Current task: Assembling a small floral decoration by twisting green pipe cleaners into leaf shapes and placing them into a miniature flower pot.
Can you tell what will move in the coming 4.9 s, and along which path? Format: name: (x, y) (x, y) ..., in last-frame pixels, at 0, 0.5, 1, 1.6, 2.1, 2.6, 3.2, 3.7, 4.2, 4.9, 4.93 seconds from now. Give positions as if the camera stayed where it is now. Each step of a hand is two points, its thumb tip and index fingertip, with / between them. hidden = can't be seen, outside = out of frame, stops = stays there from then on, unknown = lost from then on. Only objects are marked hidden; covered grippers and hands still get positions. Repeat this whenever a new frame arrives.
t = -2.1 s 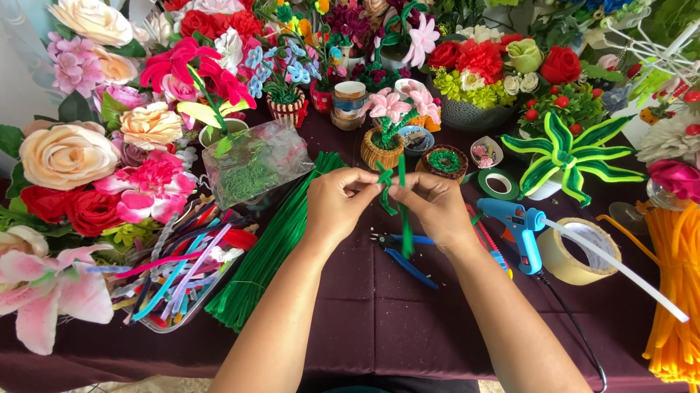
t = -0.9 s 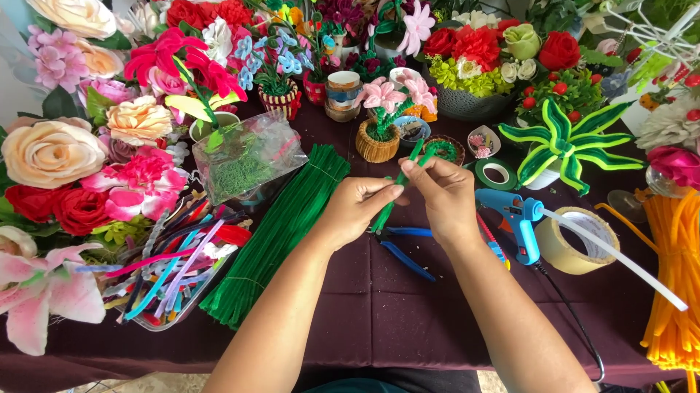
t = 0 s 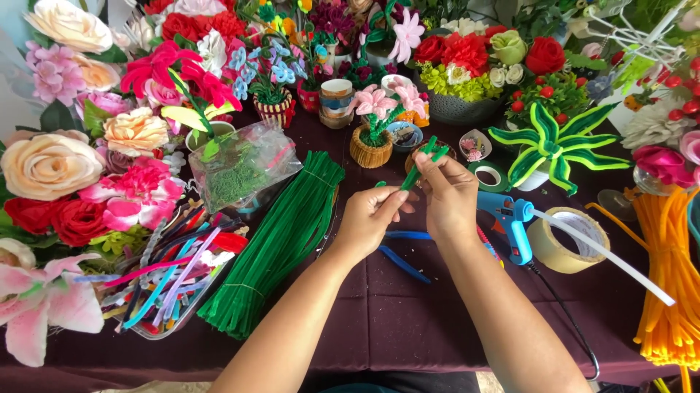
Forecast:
green pipe cleaner leaf: (409, 181) (399, 175) (384, 199) (383, 204) (383, 182) (379, 177) (380, 210) (389, 199) (391, 184) (375, 198) (374, 198)
left hand: (404, 194)/(410, 190) (389, 191)/(400, 189) (384, 206)/(396, 210) (387, 210)/(396, 215) (381, 197)/(388, 196) (376, 181)/(384, 182) (385, 209)/(390, 216) (394, 206)/(399, 210) (384, 180)/(385, 165) (373, 187)/(374, 187) (370, 185)/(371, 185)
right hand: (417, 154)/(419, 170) (402, 165)/(407, 166) (393, 196)/(382, 186) (387, 200)/(379, 202) (390, 185)/(393, 187) (404, 171)/(415, 142) (392, 200)/(382, 194) (395, 194)/(396, 194) (404, 178)/(402, 177) (381, 182)/(377, 183) (379, 182)/(376, 182)

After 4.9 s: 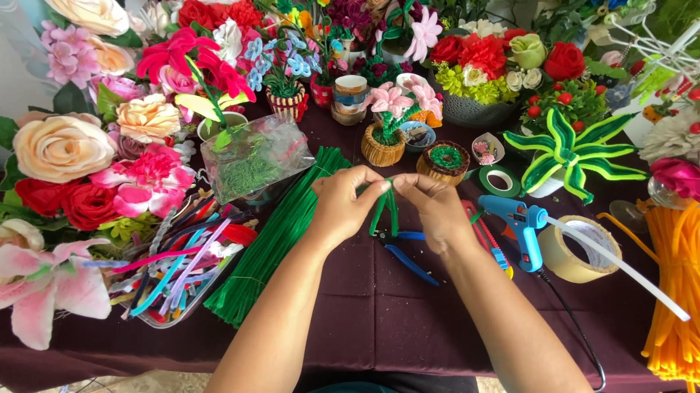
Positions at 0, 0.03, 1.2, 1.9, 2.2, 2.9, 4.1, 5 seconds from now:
green pipe cleaner leaf: (387, 196) (386, 196) (384, 191) (386, 197) (387, 196) (383, 186) (378, 177) (380, 177)
left hand: (385, 185)/(386, 185) (383, 183)/(384, 183) (383, 184)/(383, 172) (382, 189)/(388, 169) (378, 190)/(388, 172) (381, 176)/(383, 162) (378, 163)/(375, 149) (375, 161)/(373, 146)
right hand: (394, 181)/(390, 182) (392, 180)/(389, 180) (388, 189)/(387, 176) (393, 198)/(394, 181) (394, 196)/(400, 183) (390, 193)/(394, 176) (377, 194)/(374, 190) (372, 193)/(372, 196)

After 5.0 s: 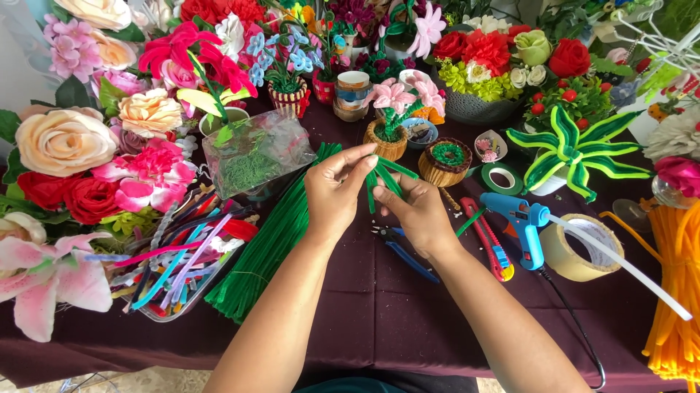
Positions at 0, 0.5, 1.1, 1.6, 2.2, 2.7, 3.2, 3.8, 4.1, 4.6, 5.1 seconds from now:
green pipe cleaner leaf: (381, 175) (372, 170) (374, 168) (370, 168) (365, 162) (367, 168) (381, 192) (386, 188) (389, 189) (384, 183) (383, 173)
left hand: (376, 158)/(374, 143) (364, 154)/(358, 130) (370, 158)/(362, 134) (363, 155)/(349, 127) (356, 150)/(331, 119) (359, 151)/(335, 115) (387, 172)/(379, 136) (384, 181)/(383, 169) (385, 185)/(382, 171) (384, 174)/(380, 163) (382, 162)/(374, 152)
right hand: (373, 190)/(373, 193) (404, 173)/(404, 153) (375, 187)/(377, 182) (377, 185)/(375, 182) (376, 189)/(374, 187) (410, 167)/(411, 166) (391, 186)/(391, 179) (393, 184)/(393, 181) (391, 184)/(390, 181) (387, 179)/(391, 168) (374, 191)/(386, 160)

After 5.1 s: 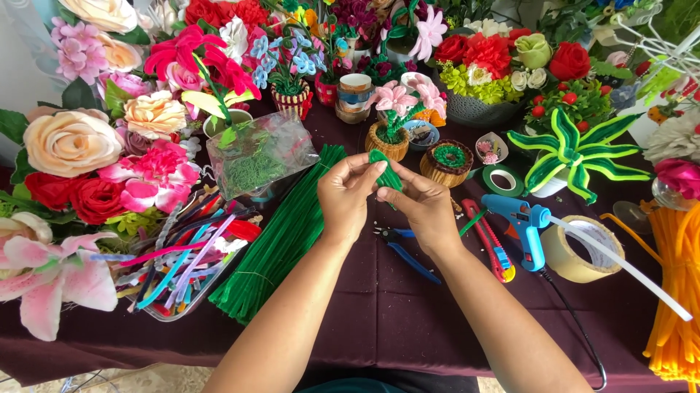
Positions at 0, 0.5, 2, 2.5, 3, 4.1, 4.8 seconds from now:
green pipe cleaner leaf: (386, 175) (394, 201) (390, 187) (379, 165) (373, 160) (389, 234) (395, 210)
left hand: (385, 164)/(377, 154) (392, 192)/(392, 176) (397, 196)/(398, 195) (388, 169)/(391, 159) (380, 167)/(382, 160) (399, 250)/(397, 252) (395, 221)/(400, 210)
right hand: (377, 192)/(389, 161) (399, 208)/(385, 185) (396, 184)/(401, 168) (386, 187)/(385, 193) (391, 181)/(388, 182) (400, 239)/(386, 217) (414, 209)/(410, 196)

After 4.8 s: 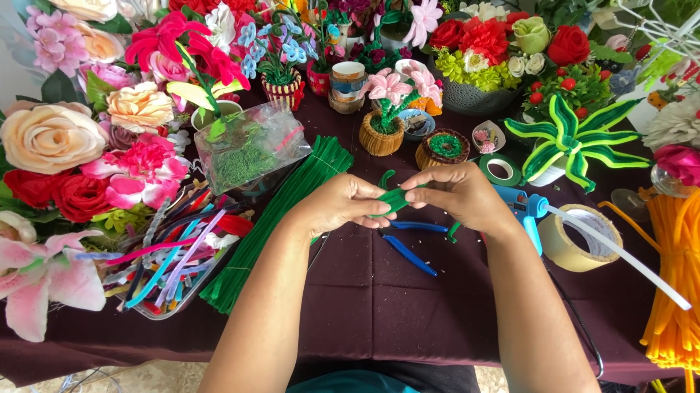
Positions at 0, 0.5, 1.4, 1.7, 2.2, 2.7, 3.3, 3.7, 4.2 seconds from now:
green pipe cleaner leaf: (390, 202) (378, 214) (387, 188) (385, 182) (385, 173) (388, 188) (389, 190) (384, 176) (363, 153)
left hand: (391, 213)/(396, 202) (396, 209)/(401, 195) (389, 193)/(394, 187) (389, 187)/(395, 178) (387, 178)/(391, 170) (399, 193)/(403, 179) (396, 192)/(400, 180) (389, 181)/(393, 170) (372, 155)/(372, 149)
right hand: (410, 200)/(406, 187) (395, 202)/(391, 194) (411, 172)/(403, 167) (403, 174)/(399, 171) (402, 167)/(407, 146) (397, 175)/(396, 165) (395, 181)/(394, 171) (400, 173)/(399, 163) (380, 177)/(385, 168)

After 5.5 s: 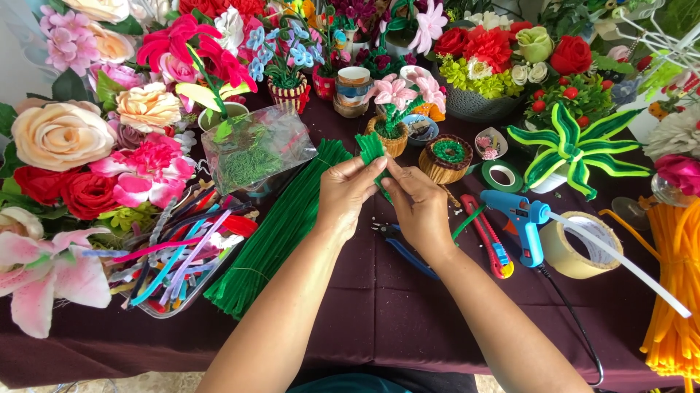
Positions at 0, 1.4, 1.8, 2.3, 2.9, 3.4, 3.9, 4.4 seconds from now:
green pipe cleaner leaf: (372, 154) (379, 179) (369, 221) (369, 226) (385, 214) (401, 218) (379, 220) (416, 224)
left hand: (387, 162)/(383, 153) (390, 181)/(392, 176) (388, 217)/(389, 221) (387, 220)/(390, 219) (397, 207)/(401, 210) (389, 223)/(389, 230) (386, 215)/(393, 220) (401, 219)/(400, 225)
right hand: (384, 180)/(385, 156) (399, 180)/(405, 182) (391, 206)/(382, 209) (390, 213)/(380, 210) (399, 195)/(392, 191) (399, 210)/(392, 207) (393, 205)/(389, 204) (410, 211)/(407, 209)

